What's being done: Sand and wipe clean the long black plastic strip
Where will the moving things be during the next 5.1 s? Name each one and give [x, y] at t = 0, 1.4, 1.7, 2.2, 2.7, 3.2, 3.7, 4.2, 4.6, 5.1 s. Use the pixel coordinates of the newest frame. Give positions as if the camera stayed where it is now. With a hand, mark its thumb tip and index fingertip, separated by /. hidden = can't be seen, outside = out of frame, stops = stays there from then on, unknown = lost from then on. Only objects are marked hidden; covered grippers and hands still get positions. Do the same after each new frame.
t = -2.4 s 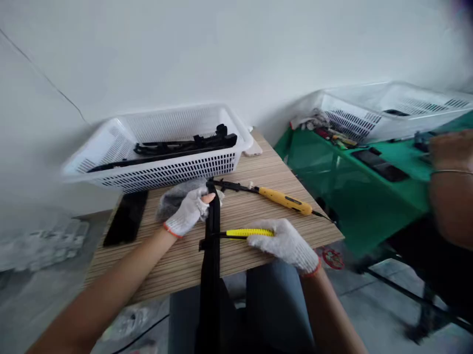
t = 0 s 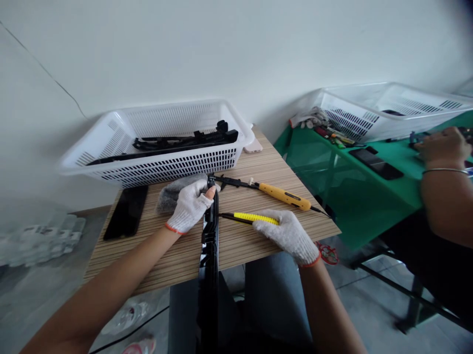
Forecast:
yellow utility knife: [251, 218] [249, 225] [249, 229] [248, 226] [248, 225] [251, 219] [249, 225] [252, 216] stops
left hand: [218, 186]/[218, 192] [218, 185]/[218, 192] [219, 185]/[217, 192] [218, 186]/[217, 193] [219, 185]/[218, 191] [217, 181]/[217, 193] [215, 178]/[214, 192] [221, 183]/[220, 194] [226, 188]/[224, 194] [226, 191]/[229, 194]
right hand: [249, 222]/[245, 220] [248, 229]/[244, 224] [245, 235]/[243, 226] [245, 233]/[243, 226] [248, 231]/[244, 226] [251, 227]/[246, 222] [250, 228]/[245, 224] [252, 223]/[248, 219] stops

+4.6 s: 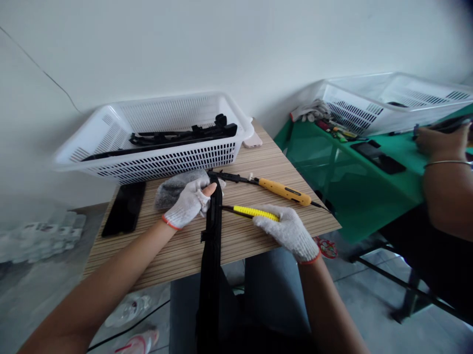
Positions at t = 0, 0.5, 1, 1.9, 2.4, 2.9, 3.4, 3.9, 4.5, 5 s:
long black plastic strip: [211, 263] [211, 264] [211, 265] [211, 265] [211, 265] [209, 263] [209, 247] [210, 253] [209, 261] [207, 261]
yellow utility knife: [251, 211] [253, 209] [253, 207] [254, 202] [255, 203] [254, 200] [253, 195] [237, 181] [258, 187] [258, 187]
grey cloth: [175, 188] [175, 188] [175, 188] [175, 188] [175, 188] [175, 188] [175, 188] [175, 188] [153, 184] [157, 185]
right hand: [250, 220]/[246, 214] [251, 218]/[246, 212] [254, 212]/[248, 208] [256, 209]/[251, 208] [256, 211]/[250, 208] [258, 209]/[254, 192] [260, 202]/[252, 187] [228, 182]/[221, 172] [178, 193]/[172, 192] [178, 205]/[171, 188]

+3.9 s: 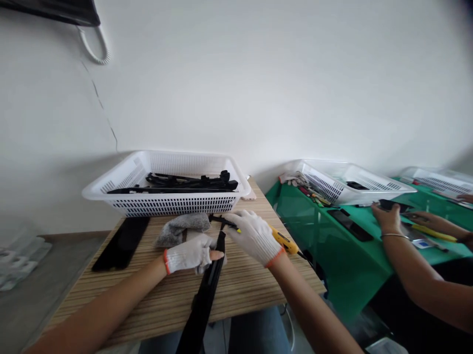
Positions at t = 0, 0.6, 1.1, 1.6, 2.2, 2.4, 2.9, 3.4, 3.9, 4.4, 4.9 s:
long black plastic strip: [202, 303] [200, 314] [198, 313] [197, 312] [196, 315] [197, 315] [195, 320] [195, 320] [194, 323] stops
yellow utility knife: [236, 229] [255, 237] stops
white and grey sanding block: hidden [171, 235] [176, 237] [227, 243] [221, 263] [224, 259] [218, 263] [221, 257] [216, 266] [212, 270] [222, 260]
grey cloth: [180, 227] [164, 220] stops
left hand: [229, 259]/[221, 264] [227, 267]/[211, 269] unknown
right hand: [229, 229]/[223, 219] [184, 232]/[177, 231] [180, 244]/[177, 226] [231, 259]/[230, 236] [228, 259]/[236, 240] [230, 256]/[235, 241] [227, 257]/[232, 245] [229, 256]/[234, 241] [230, 257]/[230, 262] [232, 251]/[233, 262] [233, 252]/[236, 261]

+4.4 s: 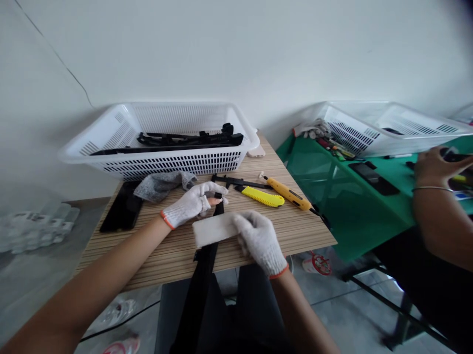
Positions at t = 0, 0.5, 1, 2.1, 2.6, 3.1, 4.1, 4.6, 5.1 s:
white and grey sanding block: [216, 229] [226, 219] [222, 229] [216, 226] [228, 227] [216, 234] [228, 215] [225, 215] [208, 227]
left hand: [224, 201]/[224, 195] [224, 202]/[224, 195] [224, 202]/[225, 194] [225, 204]/[224, 198] [222, 207]/[223, 201] [223, 207]/[223, 202] [226, 205]/[224, 200] [228, 197]/[222, 200] [222, 187]/[223, 196]
right hand: [235, 211]/[238, 221] [237, 211]/[241, 220] [237, 212]/[242, 208] [231, 221]/[229, 210] [234, 217]/[230, 211] [231, 220]/[229, 208] [233, 216]/[232, 208] [235, 218]/[233, 212] [233, 231]/[227, 229]

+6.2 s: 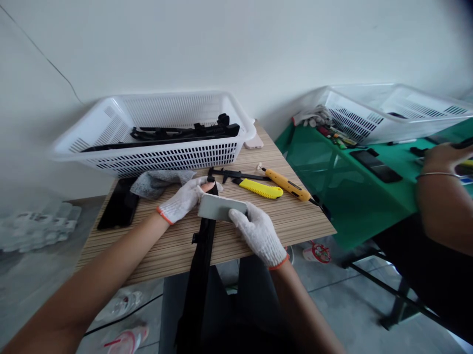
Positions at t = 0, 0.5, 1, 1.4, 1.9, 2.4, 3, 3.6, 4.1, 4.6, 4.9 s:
white and grey sanding block: [222, 208] [215, 221] [213, 221] [230, 207] [219, 211] [205, 221] [204, 221] [216, 218] [224, 208] [206, 221] [210, 230]
left hand: [221, 183]/[219, 191] [221, 183]/[220, 191] [221, 186]/[220, 192] [221, 186]/[221, 191] [221, 186]/[220, 192] [221, 186]/[219, 191] [218, 190]/[210, 192] [221, 189]/[211, 192] [214, 178]/[209, 185] [218, 184]/[212, 191] [221, 195]/[211, 197]
right hand: [230, 209]/[231, 211] [228, 213]/[232, 202] [229, 211]/[233, 195] [236, 207]/[242, 190] [234, 208]/[236, 193] [221, 216]/[227, 198] [217, 222]/[220, 198] [230, 211]/[224, 205] [233, 213]/[227, 208] [226, 215]/[221, 208] [230, 212]/[224, 207]

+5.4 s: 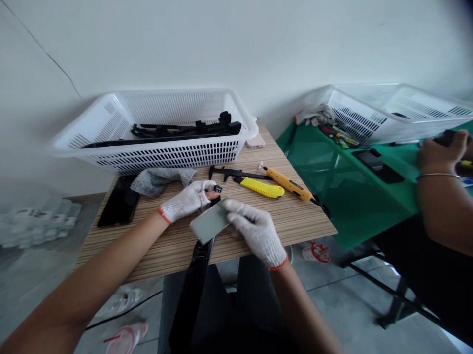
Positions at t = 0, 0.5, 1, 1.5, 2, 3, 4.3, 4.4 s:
long black plastic strip: [197, 268] [198, 265] [193, 271] [193, 244] [196, 247] hidden [224, 240] [223, 242]
white and grey sanding block: [211, 222] [234, 187] [189, 259] [184, 257] [178, 264] [214, 215] [233, 211] [217, 224]
left hand: [222, 196]/[213, 195] [219, 179]/[211, 190] [206, 167]/[207, 186] [200, 161]/[205, 182] [216, 175]/[211, 187] unknown
right hand: [232, 209]/[228, 199] [241, 205]/[241, 185] [202, 260]/[192, 245] [195, 255]/[187, 246] [193, 257]/[183, 245] [231, 208]/[221, 210] [239, 203]/[243, 190] [233, 209]/[237, 192]

